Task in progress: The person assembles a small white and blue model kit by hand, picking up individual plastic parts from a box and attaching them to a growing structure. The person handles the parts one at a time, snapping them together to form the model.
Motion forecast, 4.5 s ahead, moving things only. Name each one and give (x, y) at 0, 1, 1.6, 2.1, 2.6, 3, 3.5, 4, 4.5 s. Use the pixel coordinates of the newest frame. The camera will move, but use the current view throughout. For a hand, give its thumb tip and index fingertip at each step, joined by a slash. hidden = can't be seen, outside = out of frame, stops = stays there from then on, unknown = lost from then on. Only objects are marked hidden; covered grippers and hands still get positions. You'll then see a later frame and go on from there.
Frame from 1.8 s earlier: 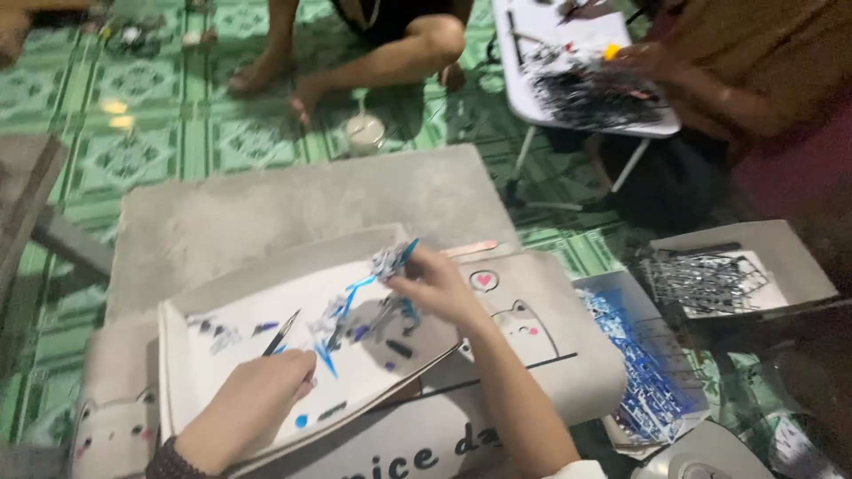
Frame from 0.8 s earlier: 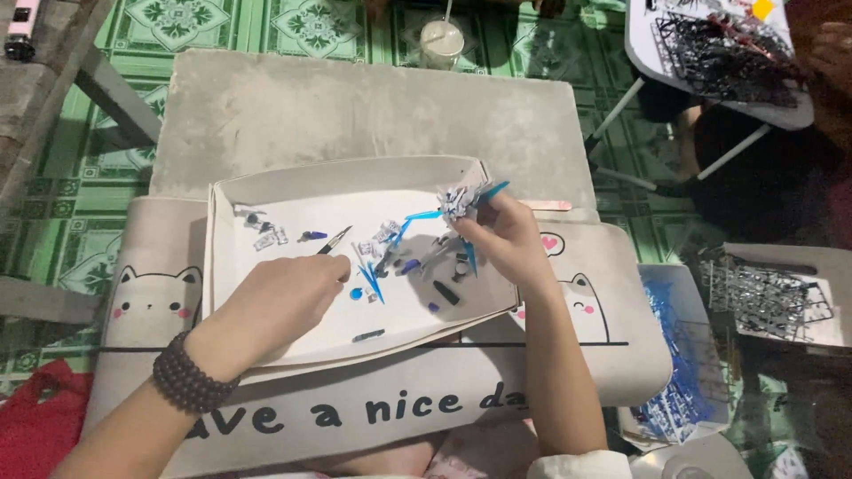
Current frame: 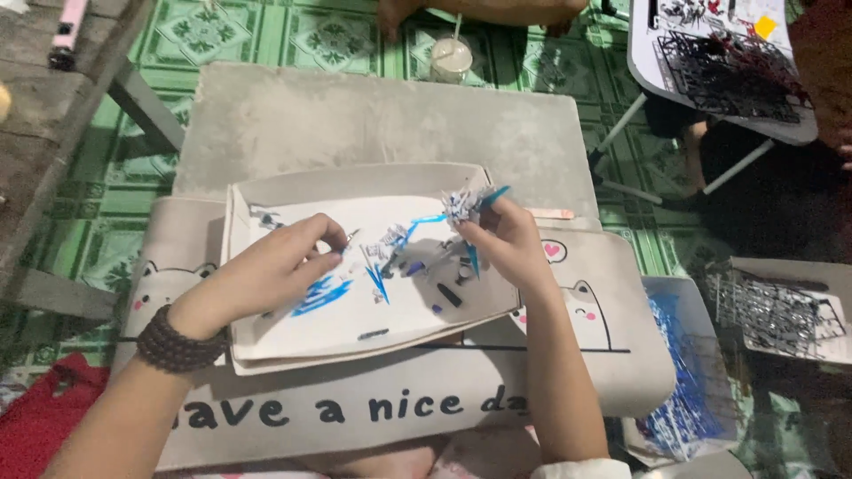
white model assembly with blue spikes: (462, 205) (462, 206) (463, 212) (433, 255) (445, 283) stops
left hand: (335, 258)/(341, 248) (231, 274)/(287, 261) (292, 226)/(294, 231) (309, 253)/(304, 245) (358, 313)/(359, 305) (331, 397)/(325, 369) (388, 391)/(389, 381) (384, 371)/(381, 368) (383, 375)/(381, 367)
right hand: (458, 230)/(461, 209) (457, 224)/(463, 223) (460, 236)/(461, 215) (439, 281)/(459, 187) (367, 311)/(350, 289) (375, 350)/(364, 350) (401, 366)/(389, 362) (397, 345)/(390, 345) (392, 350)/(385, 350)

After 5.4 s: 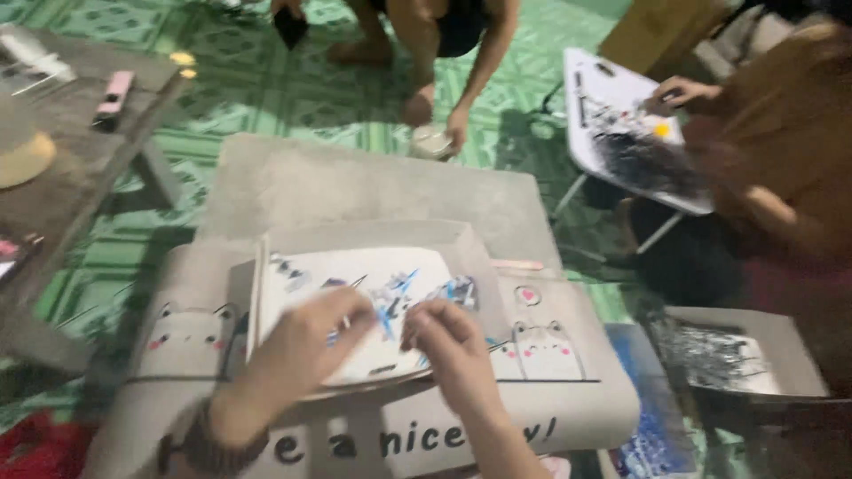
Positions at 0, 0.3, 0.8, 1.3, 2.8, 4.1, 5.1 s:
left hand: (374, 323)/(367, 326) (302, 288)/(304, 294) (297, 280)/(301, 284) (315, 293)/(316, 293) (342, 315)/(348, 315) (366, 312)/(364, 313) (365, 302)/(364, 307)
right hand: (415, 317)/(409, 329) (342, 276)/(339, 263) (326, 265)/(313, 256) (460, 234)/(454, 226) (485, 233)/(479, 235) stops

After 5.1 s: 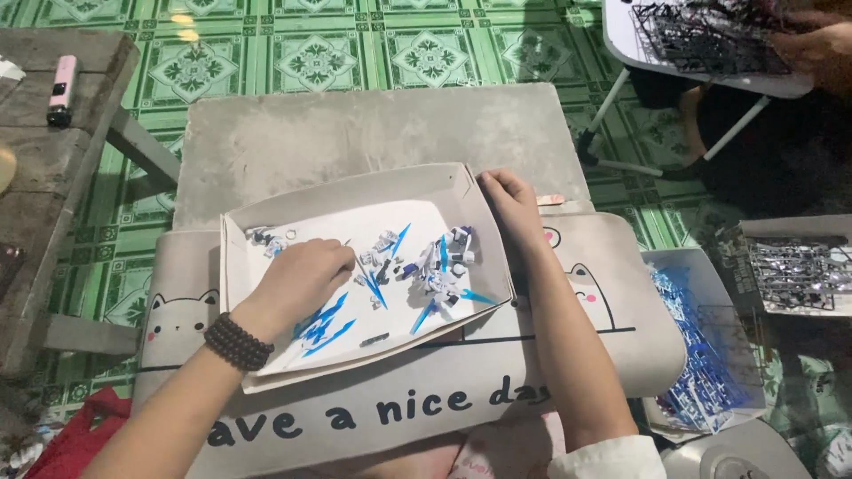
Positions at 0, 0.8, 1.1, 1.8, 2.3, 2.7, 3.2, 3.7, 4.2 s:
white model assembly with blue spikes: (442, 283) (442, 283) (447, 275) (387, 254) (439, 276) (418, 327) (416, 350) (458, 375) (564, 311)
left hand: (346, 271)/(347, 276) (410, 286)/(403, 274) (441, 290)/(437, 253) (410, 266)/(385, 224) (386, 333)/(354, 259) (370, 341)/(382, 320) (406, 390)/(399, 337) (422, 417)/(429, 337) (354, 283)/(345, 273)
right hand: (480, 177)/(474, 182) (483, 174)/(476, 179) (483, 175)/(477, 179) (537, 238)/(506, 223) (460, 284)/(447, 270) (461, 338)/(436, 324) (438, 354)/(419, 351) (457, 390)/(448, 359) (567, 322)/(571, 298)

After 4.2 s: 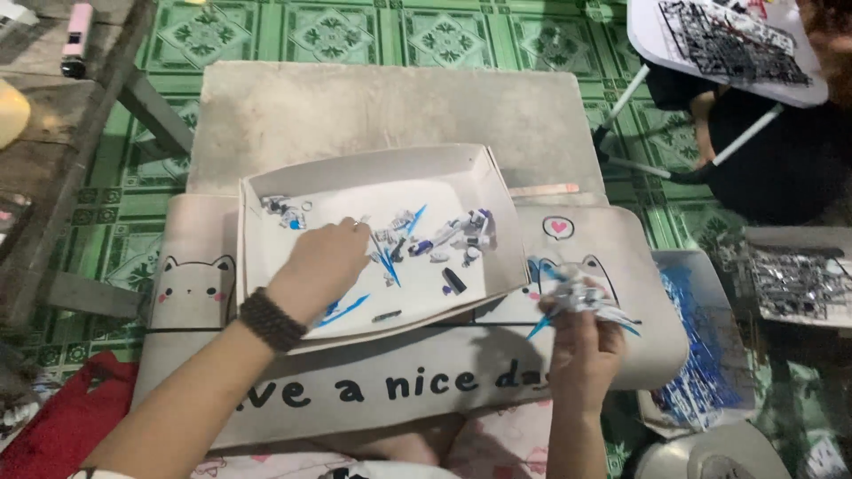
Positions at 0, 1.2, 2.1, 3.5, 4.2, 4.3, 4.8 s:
white model assembly with blue spikes: (578, 297) (581, 272) (576, 270) (573, 271) (580, 272) stops
left hand: (370, 256)/(360, 247) (297, 205)/(300, 205) (316, 227)/(331, 215) (450, 396)/(472, 379) outside/(500, 466) (470, 425)/(483, 408) (393, 249)/(393, 240)
right hand: (581, 307)/(586, 284) (582, 273)/(587, 269) (578, 277)/(588, 264) (571, 279)/(579, 260) (578, 276)/(590, 262) (576, 278)/(587, 262) (579, 283)/(585, 264)

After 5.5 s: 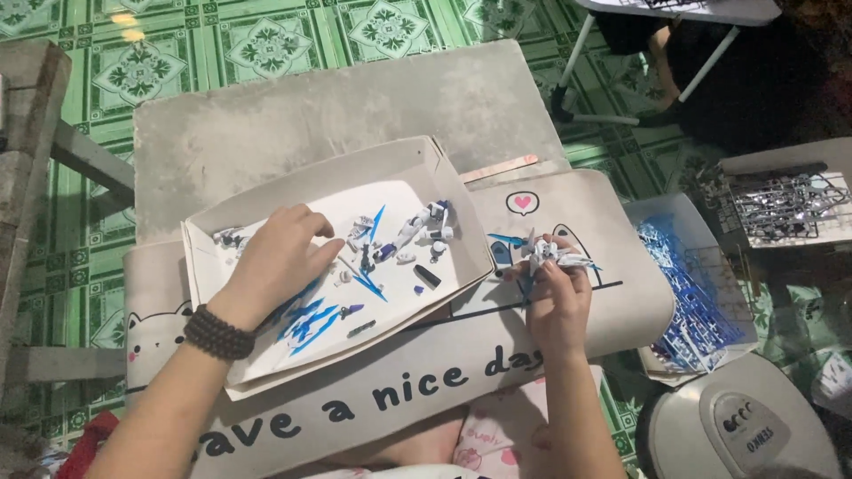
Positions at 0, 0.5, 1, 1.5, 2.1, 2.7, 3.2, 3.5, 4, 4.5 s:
white armor piece: (362, 226) (362, 226) (367, 218) (355, 200) (282, 237) (336, 223) stops
small white and gray part: (405, 257) (405, 257) (405, 257) (405, 257) (405, 257) (405, 257) (405, 257) (404, 256) (391, 227) (376, 224)
left hand: (339, 250)/(332, 236) (345, 234)/(338, 220) (365, 228)/(361, 218) (348, 196)/(366, 200) (294, 246)/(288, 248) (274, 236)/(277, 229) (321, 223)/(328, 214) (389, 259)/(394, 252) (388, 223)/(397, 231) (374, 217)/(385, 214)

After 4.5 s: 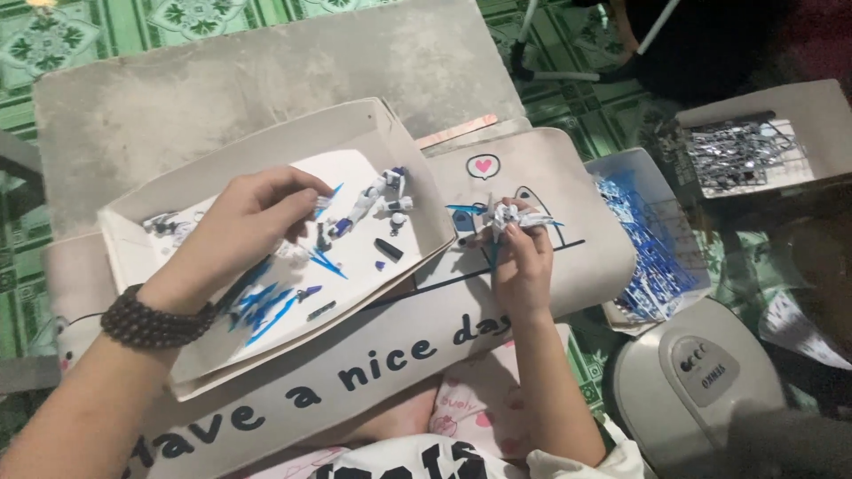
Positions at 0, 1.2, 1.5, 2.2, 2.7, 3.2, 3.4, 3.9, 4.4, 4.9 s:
white model assembly with blue spikes: (507, 217) (409, 276) (402, 288) (501, 205) (506, 206) (497, 204) (499, 202) (501, 204) (504, 211) (498, 212)
white armor piece: (282, 204) (282, 204) (282, 204) (282, 204) (282, 204) (282, 204) hidden hidden hidden (309, 179)
small white and gray part: (322, 202) (349, 332) (335, 333) (300, 342) (286, 183) (311, 173) (311, 173) (311, 173) hidden hidden
left hand: (313, 196)/(327, 191) (343, 346)/(342, 333) (325, 342)/(341, 307) (286, 360)/(289, 331) (282, 195)/(285, 170) (269, 186)/(282, 174) (276, 212)/(284, 202) (298, 182)/(295, 173) (318, 180)/(307, 185) (301, 183)/(301, 166)
right hand: (505, 225)/(507, 208) (423, 287)/(397, 257) (416, 301)/(393, 261) (515, 218)/(509, 198) (520, 216)/(512, 196) (507, 212)/(493, 203) (512, 212)/(494, 207) (518, 207)/(498, 216) (513, 213)/(500, 219) (510, 209)/(493, 221)

